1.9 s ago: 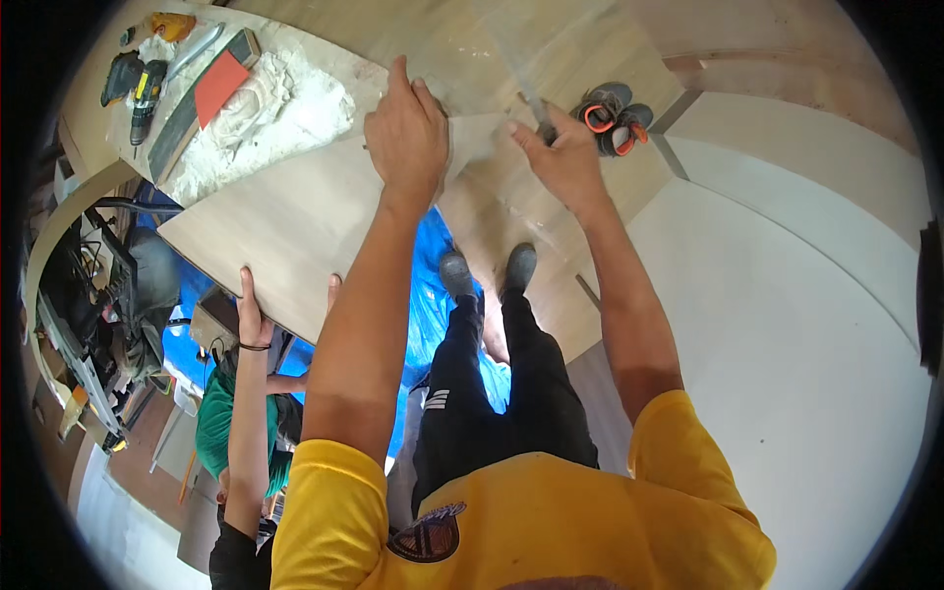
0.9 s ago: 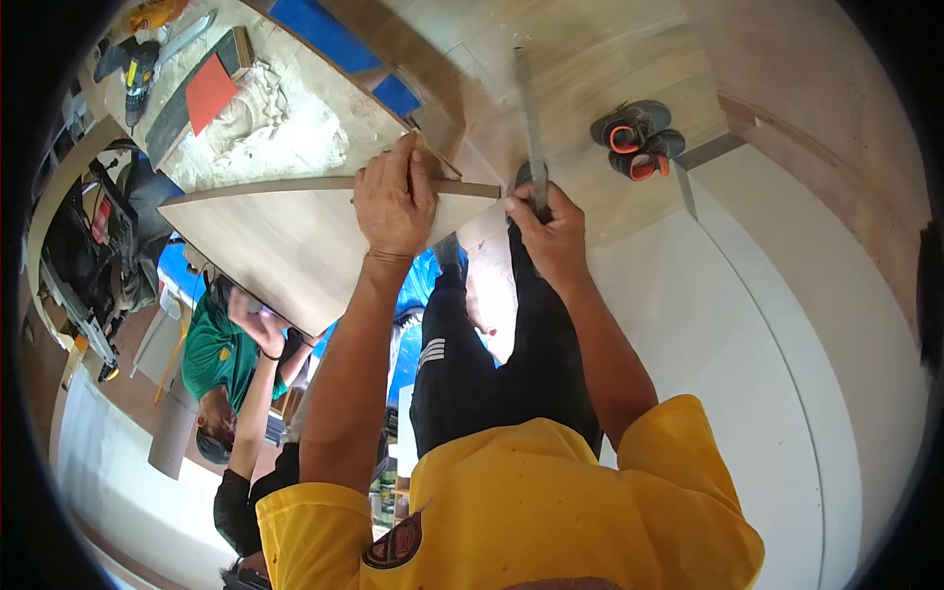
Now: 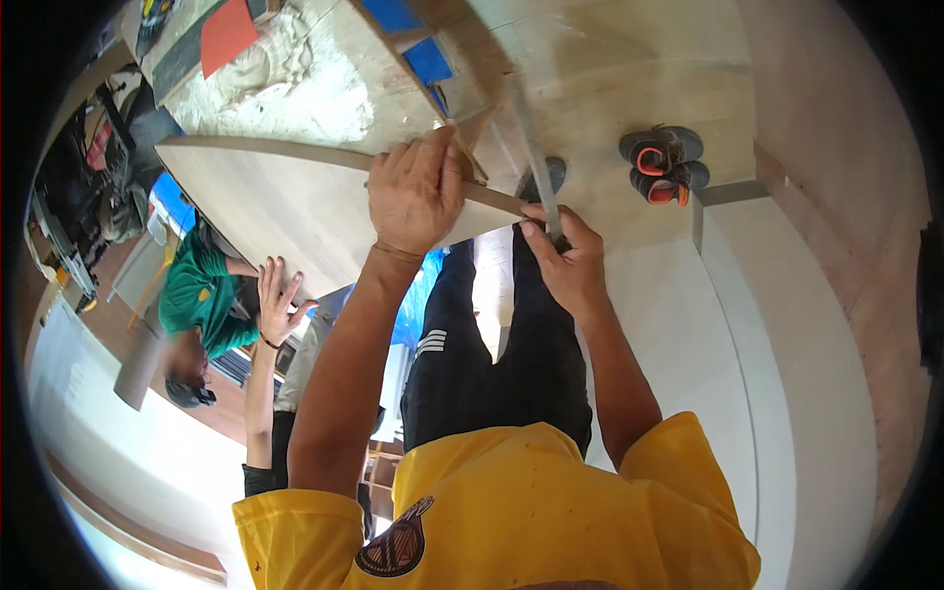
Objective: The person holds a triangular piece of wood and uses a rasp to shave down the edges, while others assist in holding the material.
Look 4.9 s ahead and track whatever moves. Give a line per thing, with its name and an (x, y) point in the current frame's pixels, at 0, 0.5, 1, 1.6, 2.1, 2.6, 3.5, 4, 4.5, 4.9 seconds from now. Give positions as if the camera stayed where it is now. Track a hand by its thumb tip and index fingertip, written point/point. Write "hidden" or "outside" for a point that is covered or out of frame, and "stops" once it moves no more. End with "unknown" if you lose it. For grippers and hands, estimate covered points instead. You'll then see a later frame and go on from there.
triangular wooden panel: (325, 206) (313, 207) (319, 211) (345, 235) (336, 228) (327, 228) (335, 227) (336, 224) (341, 214) (346, 216)
metal rasp with red and black handle: (541, 177) (586, 181) (576, 197) (555, 184) (514, 234) (516, 227) (535, 233) (537, 228) (505, 189) (512, 206)
left hand: (449, 148)/(451, 128) (461, 160)/(456, 145) (461, 158)/(455, 143) (459, 134)/(439, 117) (428, 122)/(419, 119) (424, 125)/(413, 123) (426, 131)/(423, 121) (434, 136)/(430, 121) (421, 134)/(421, 117) (421, 137)/(417, 117)
right hand: (527, 225)/(529, 209) (550, 209)/(545, 202) (533, 226)/(538, 215) (522, 203)/(534, 187) (520, 265)/(509, 271) (523, 258)/(518, 265) (550, 270)/(556, 274) (553, 263)/(557, 269) (532, 225)/(542, 230) (541, 239)/(549, 244)

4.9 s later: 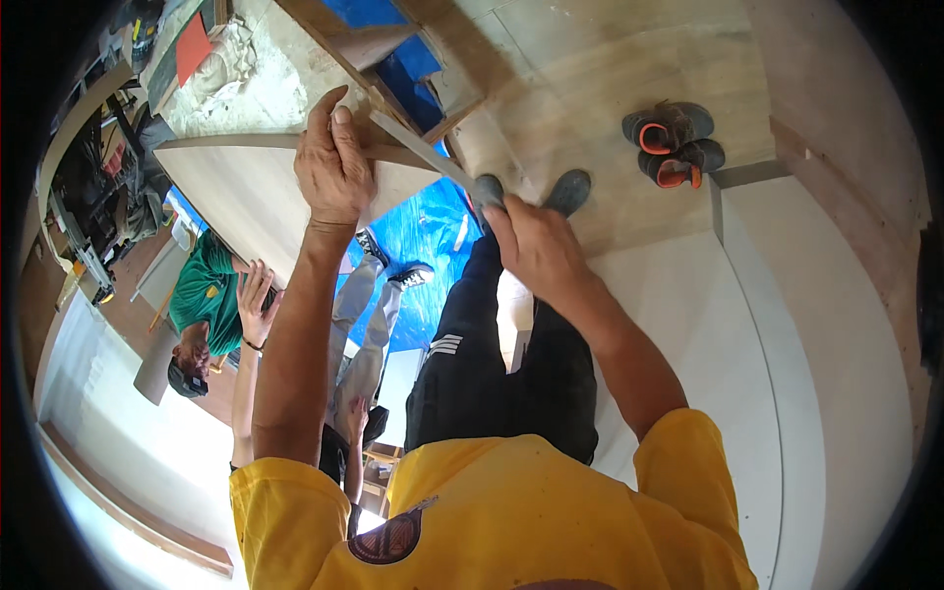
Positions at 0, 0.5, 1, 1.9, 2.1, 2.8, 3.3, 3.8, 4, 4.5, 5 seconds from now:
triangular wooden panel: (280, 196) (278, 199) (282, 197) (286, 196) (285, 195) (273, 212) (310, 182) (300, 182) (283, 211) (355, 192) (359, 144)
metal rasp with red and black handle: (457, 176) (447, 155) (470, 181) (452, 190) (475, 155) (496, 136) (534, 161) (514, 186) (490, 199) outside outside
left hand: (342, 113)/(348, 97) (341, 110)/(348, 97) (338, 110)/(340, 101) (339, 102)/(338, 96) (346, 97)/(343, 91) (391, 110)/(377, 91) (251, 178)/(224, 171) (215, 163)/(251, 156) (212, 199)/(245, 181) (317, 267)/(348, 239) (328, 244)/(359, 215)
right hand: (492, 209)/(507, 217) (473, 191)/(490, 197) (486, 222)/(498, 230) (470, 219)/(478, 228) (484, 182)/(489, 193) (457, 159)/(471, 154) (499, 142)/(513, 142) (516, 147)/(513, 170) (491, 150)/(493, 187) outside outside

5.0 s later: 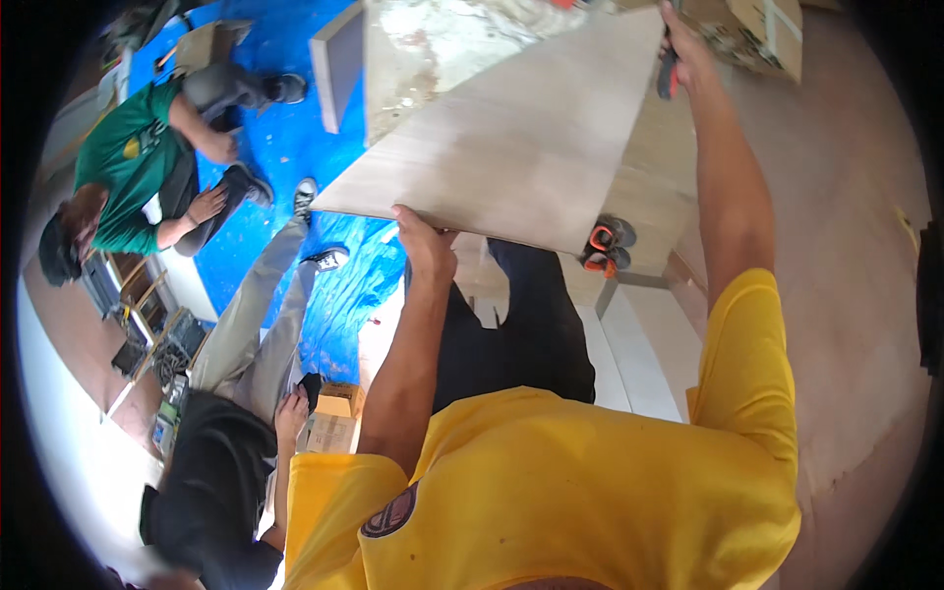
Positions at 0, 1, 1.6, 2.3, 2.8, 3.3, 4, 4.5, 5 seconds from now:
triangular wooden panel: (509, 155) (489, 125) (462, 124) (472, 138) (478, 126) (500, 123) (495, 135) (499, 139) (524, 137)
metal rasp with red and black handle: (668, 59) (595, 245) (593, 249) (587, 234) (585, 221) (604, 228) (593, 257) (573, 262) (588, 251)
left hand: (393, 205)/(414, 193) (333, 207)/(354, 192) (309, 205)/(324, 196) (307, 213)/(323, 206) (308, 208)/(319, 198) (329, 178)/(313, 156) (576, 225)/(590, 212) (584, 199)/(583, 191) (607, 169)/(607, 119)
right hand: (660, 5)/(659, 26) (589, 235)/(576, 227) (577, 239)/(569, 238) (584, 216)/(581, 216) (595, 198)/(582, 197) (596, 211)/(585, 213) (588, 255)/(573, 254) (559, 277)/(577, 253) (584, 264)/(590, 237)

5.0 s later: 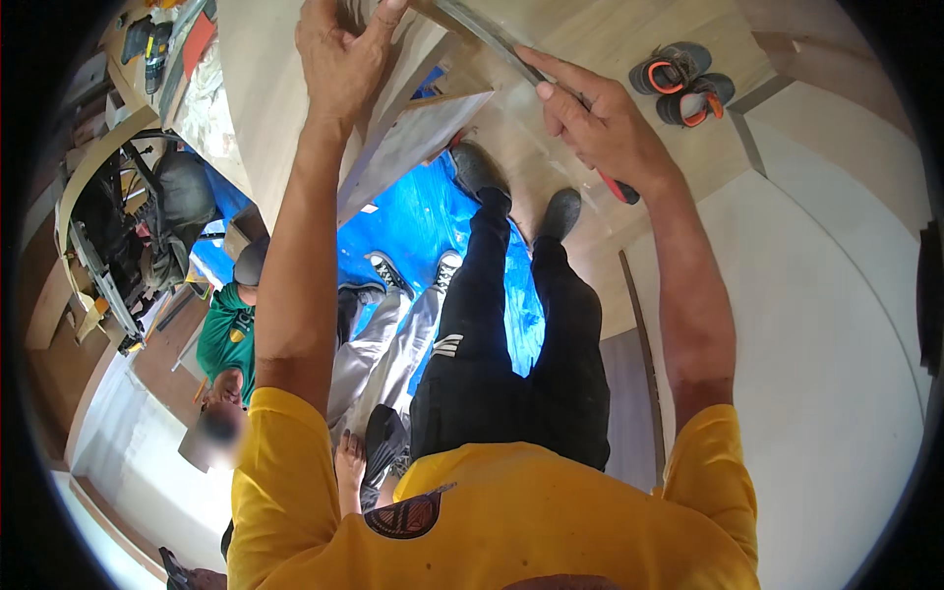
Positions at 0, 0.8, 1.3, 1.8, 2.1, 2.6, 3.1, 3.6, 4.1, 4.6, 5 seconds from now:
triangular wooden panel: (295, 88) (301, 79) (304, 73) (299, 73) (301, 69) (323, 76) (315, 110) (318, 127) (315, 109) (330, 113) (332, 108)
metal rasp with red and black handle: (531, 74) (523, 78) (510, 73) (501, 79) (507, 83) (555, 112) (456, 72) (469, 79) (521, 91) (503, 131) (502, 122)
left hand: outside outside (420, 9)/outside outside outside (299, 42)/(250, 36) (254, 139)/(260, 158) (264, 159)/(266, 179) (338, 34)/(318, 15) (426, 0)/outside outside
right hand: (540, 92)/(520, 58) (541, 99)/(517, 55) (530, 114)/(516, 72) (524, 117)/(502, 74) (527, 114)/(511, 70) (496, 106)/(525, 79) (394, 58)/(427, 59) (413, 70)/(444, 73) (509, 105)/(515, 78) (508, 148)/(496, 99) (511, 150)/(496, 99)

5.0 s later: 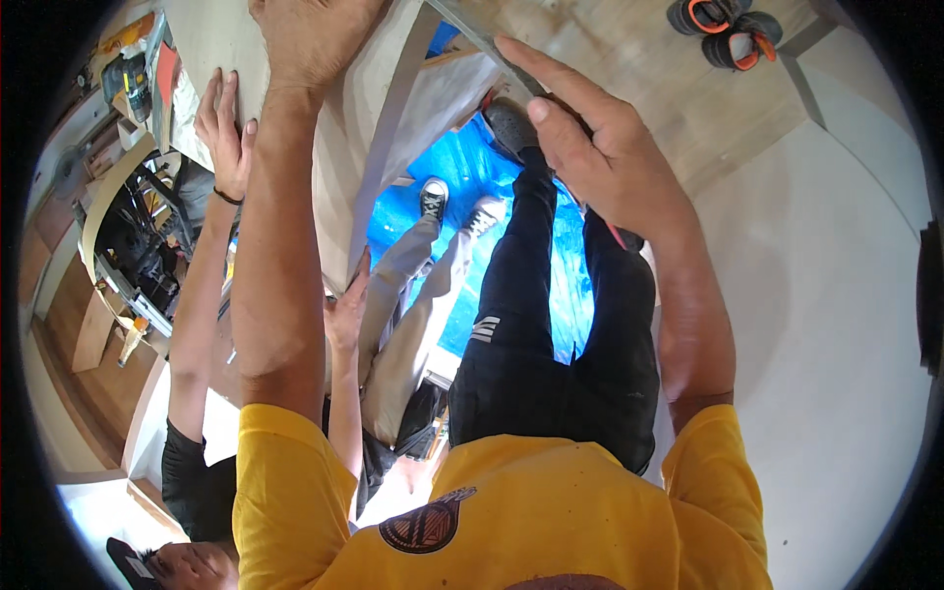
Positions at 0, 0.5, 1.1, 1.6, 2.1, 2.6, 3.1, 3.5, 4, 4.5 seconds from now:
triangular wooden panel: (307, 96) (328, 85) (342, 81) (316, 90) (321, 90) (323, 92) (327, 91) (332, 86) stops
metal rasp with red and black handle: (519, 74) (540, 77) (528, 101) (511, 88) (550, 83) (576, 33) (566, 47) (552, 56) (566, 52) (573, 53)
right hand: (537, 110)/(506, 46) (564, 99)/(557, 36) (538, 144)/(524, 80) (540, 146)/(516, 87) (575, 115)/(532, 57) (584, 47)/(527, 3) (581, 79)/(523, 22) stops

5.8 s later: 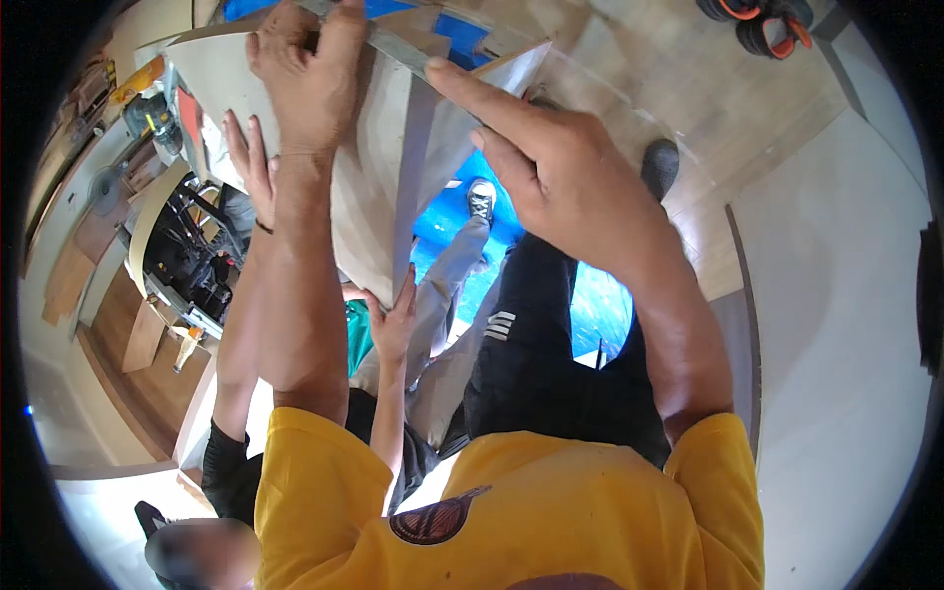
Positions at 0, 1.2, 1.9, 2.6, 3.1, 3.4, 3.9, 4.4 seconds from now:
triangular wooden panel: (327, 133) (328, 153) (335, 134) (317, 136) (318, 146) stops
metal rasp with red and black handle: (443, 81) (484, 148) (452, 126) (400, 146) (444, 189) (444, 192) (439, 222) (432, 233)
left hand: outside outside outside (347, 21)/outside (392, 92)/(326, 38) (380, 89)/(317, 41) (377, 115)/(322, 76) (379, 141)/(321, 96)
right hand: (486, 154)/(446, 85) (493, 192)/(486, 126) (452, 161)/(441, 97) (403, 168)/(391, 111) (458, 236)/(449, 188) (439, 230)/(431, 183) (445, 259)/(437, 217) (433, 266)/(429, 227)

